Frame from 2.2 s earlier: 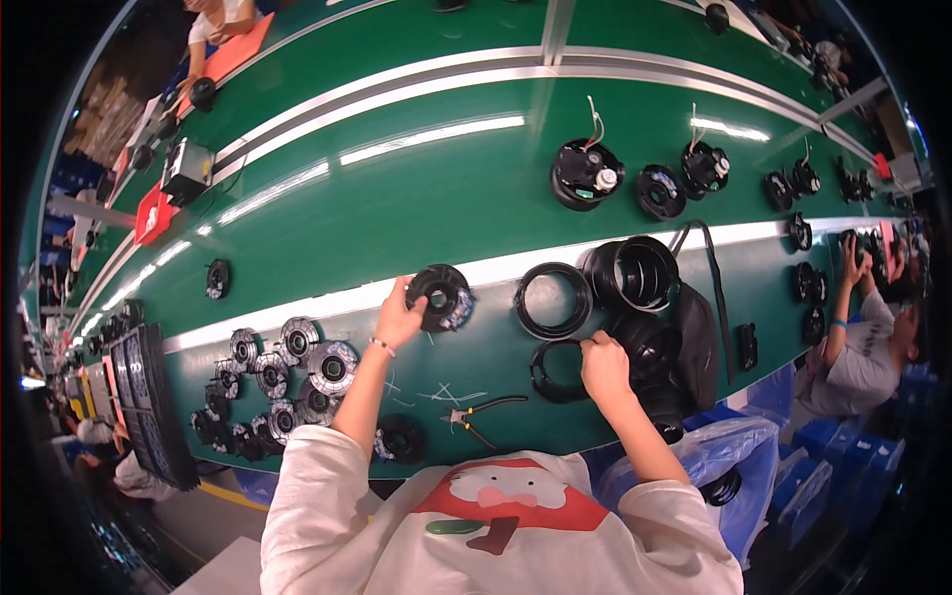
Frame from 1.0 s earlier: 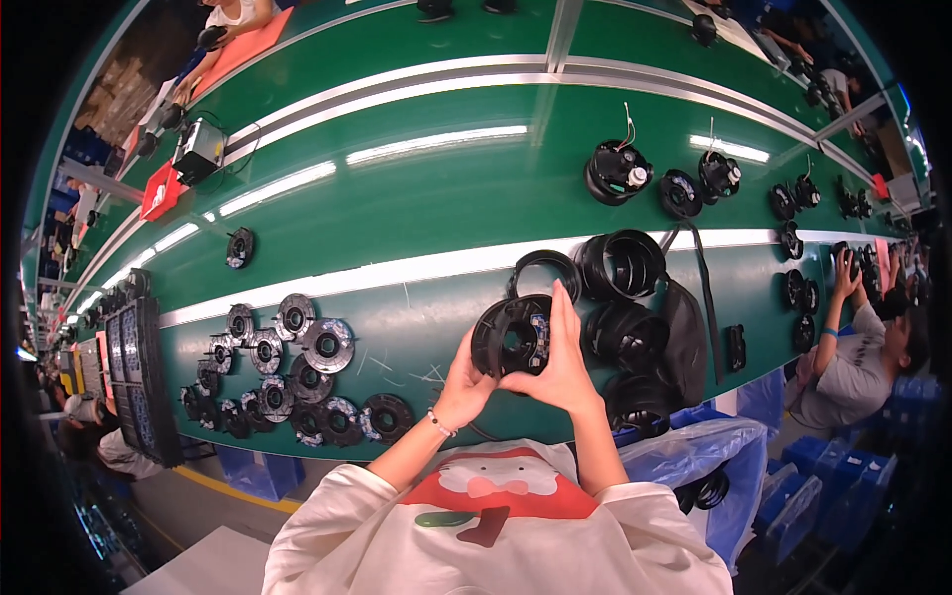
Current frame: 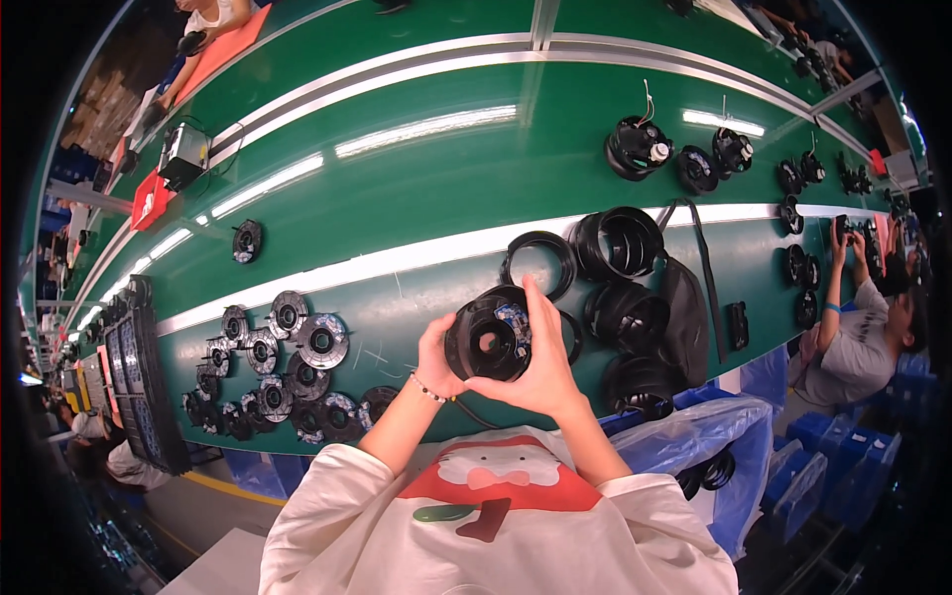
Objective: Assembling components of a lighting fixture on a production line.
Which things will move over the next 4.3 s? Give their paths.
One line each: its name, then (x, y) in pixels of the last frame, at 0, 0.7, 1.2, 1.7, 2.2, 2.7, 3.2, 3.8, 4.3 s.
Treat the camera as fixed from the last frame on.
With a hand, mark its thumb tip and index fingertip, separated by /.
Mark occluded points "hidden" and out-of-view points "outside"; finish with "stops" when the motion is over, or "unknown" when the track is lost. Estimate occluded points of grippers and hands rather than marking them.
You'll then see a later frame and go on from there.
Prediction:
black disc with circuit board: (488, 338) (474, 328) (472, 323) (472, 310) (456, 206) (610, 155) stops
black plastic ring: (498, 330) (494, 328) (474, 323) (474, 310) (455, 206) (610, 153) stops
black disc with circuit board: (321, 341) (321, 341) (321, 341) (321, 341) (321, 341) (321, 341) (317, 339) (445, 343) (447, 349)
black plastic ring: (553, 339) (553, 339) (553, 339) (553, 339) (553, 339) (539, 354) (518, 353) (468, 342) (453, 347)
left hand: (451, 310)/(494, 303) (441, 302)/(487, 295) (411, 291)/(482, 284) (443, 307)/(481, 282) (438, 211)/(431, 194) (345, 290)/(340, 272) (308, 350)/(295, 357) (422, 345)/(414, 338) (410, 321)/(455, 320)
right hand: (476, 377)/(537, 277) (472, 384)/(513, 273) (455, 377)/(492, 269) (447, 357)/(500, 260) (525, 376)/(535, 352) (542, 391)/(540, 385) (505, 388)/(523, 325) (452, 365)/(491, 302) (436, 400)/(479, 304)

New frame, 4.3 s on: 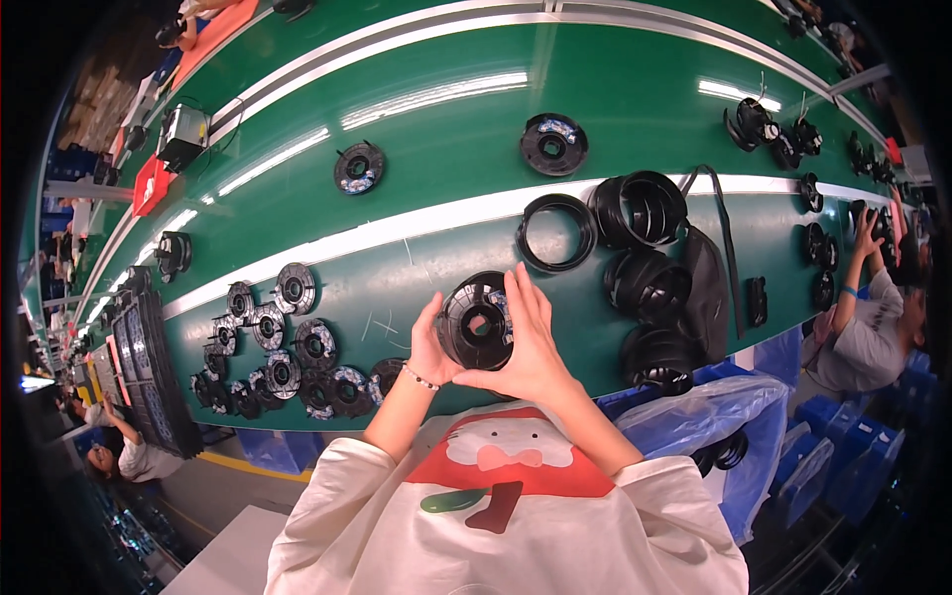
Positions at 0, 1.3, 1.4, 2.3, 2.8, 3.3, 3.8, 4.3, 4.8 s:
black disc with circuit board: (478, 321) (493, 308) (495, 309) (502, 270) (546, 128) (669, 119) stops
black plastic ring: (485, 320) (500, 307) (501, 307) (507, 269) (548, 129) (670, 120) stops
black disc with circuit board: (359, 168) (359, 168) (359, 168) (359, 168) (359, 168) (359, 168) (477, 140) (470, 241) (477, 268)
black plastic ring: (556, 232) (556, 232) (556, 232) (556, 232) (556, 232) (559, 229) (539, 307) (526, 333) (549, 322)
left hand: (436, 291)/(484, 289) (458, 277)/(495, 259) (454, 275)/(494, 258) (462, 270)/(493, 242) (515, 118)/(525, 115) (500, 112)/(492, 93) (460, 169)/(452, 156) (447, 263)/(437, 245) (457, 291)/(444, 264)
right hand: (466, 377)/(514, 273) (481, 362)/(527, 258) (480, 362)/(526, 258) (467, 326)/(537, 240) (570, 215)/(576, 187) (581, 211)/(571, 199) (579, 294)/(577, 275) (518, 344)/(557, 297) (524, 349)/(578, 290)

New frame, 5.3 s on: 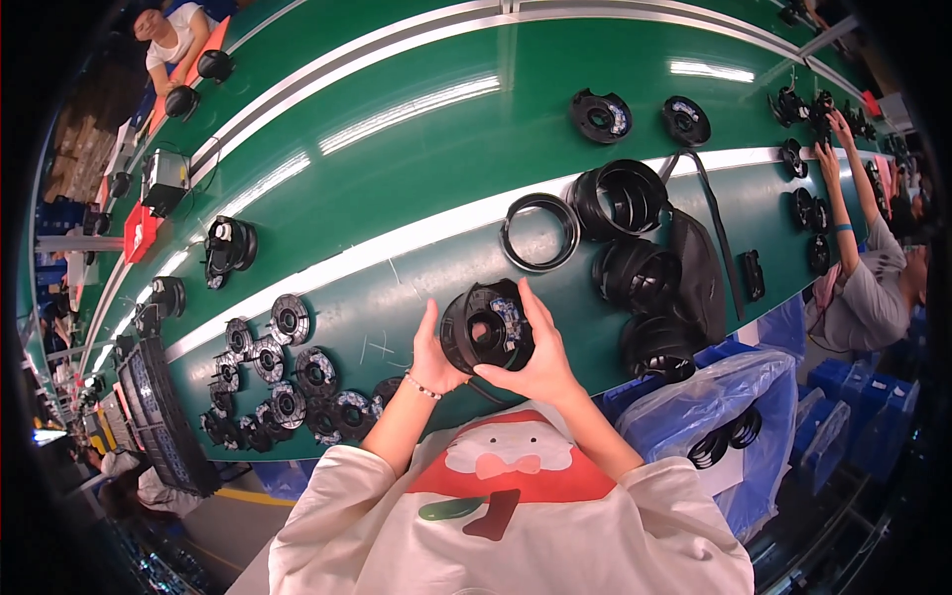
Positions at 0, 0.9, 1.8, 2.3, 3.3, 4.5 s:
black disc with circuit board: (482, 329) (485, 325) (483, 262) (440, 168) (577, 118) (577, 118)
black plastic ring: (497, 324) (491, 326) (486, 271) (450, 169) (578, 117) (578, 117)
black disc with circuit board: (388, 397) (388, 397) (388, 397) (387, 393) (385, 383) (471, 337)
black plastic ring: (540, 232) (540, 232) (540, 232) (553, 240) (519, 353) (473, 339)
left hand: (426, 299)/(487, 299) (424, 290)/(491, 282) (445, 267)/(481, 252) (439, 178)/(429, 171) (385, 393)/(372, 383) (400, 296)/(450, 293)
right hand: (483, 371)/(531, 279) (487, 382)/(507, 271) (477, 335)/(518, 238) (558, 209)/(556, 198) (510, 373)/(530, 301) (445, 395)/(522, 282)

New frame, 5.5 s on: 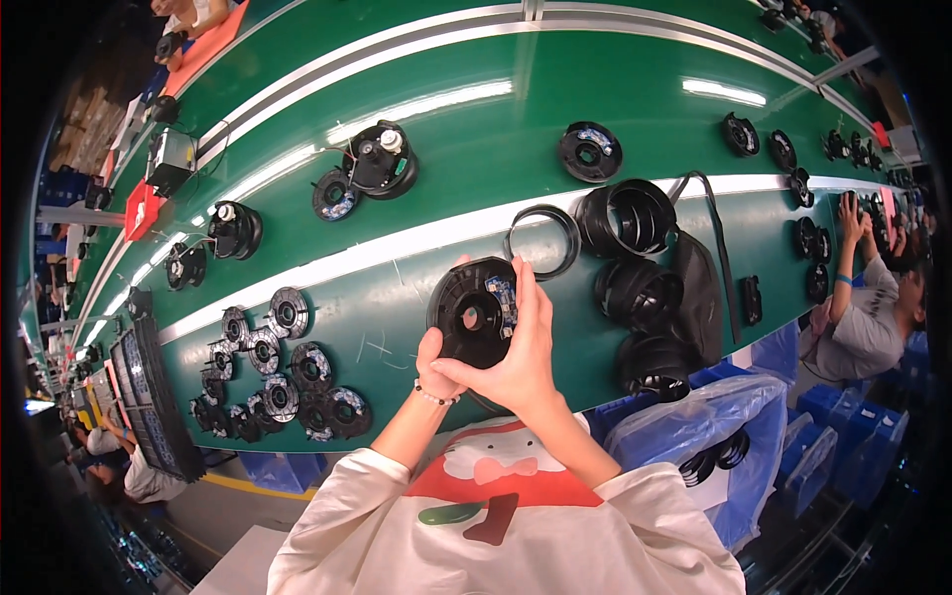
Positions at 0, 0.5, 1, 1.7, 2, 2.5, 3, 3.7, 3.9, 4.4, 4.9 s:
black disc with circuit board: (473, 315) (465, 257) (438, 157) (455, 98) (455, 98) (455, 98) (455, 98) (455, 98) (455, 98) (455, 98) hidden
black plastic ring: (476, 312) (469, 255) (445, 160) (455, 97) (455, 97) (455, 97) (455, 97) (455, 97) (455, 97) (455, 97) hidden
cutting pliers with black and yellow handles: (463, 380) (463, 380) (463, 380) (471, 369) (469, 345) (485, 67) (465, 108) (500, 103) (529, 67) (485, 51) (402, 107)
black disc with circuit board: (335, 195) (335, 195) (335, 195) (335, 195) (335, 195) (335, 195) (335, 195) (335, 195) (335, 195) (409, 125) (292, 312)
left hand: (428, 318)/(482, 275) (452, 294)/(491, 251) (456, 167)/(463, 165) (501, 189)/(491, 181) (421, 192)/(424, 175) (457, 151)/(442, 161) (466, 146)/(456, 157) (492, 140)/(484, 153) (488, 239)/(478, 243) (481, 172)/(464, 149) (336, 340)/(342, 324)
right hand: (440, 363)/(530, 262) (451, 339)/(540, 254) (489, 417)/(487, 354) (503, 381)/(485, 351) (507, 351)/(497, 336) (527, 78)/(507, 52) (485, 84)/(476, 83) (530, 85)/(522, 83) (564, 61)/(552, 51) (520, 61)/(502, 35) (442, 94)/(413, 74)

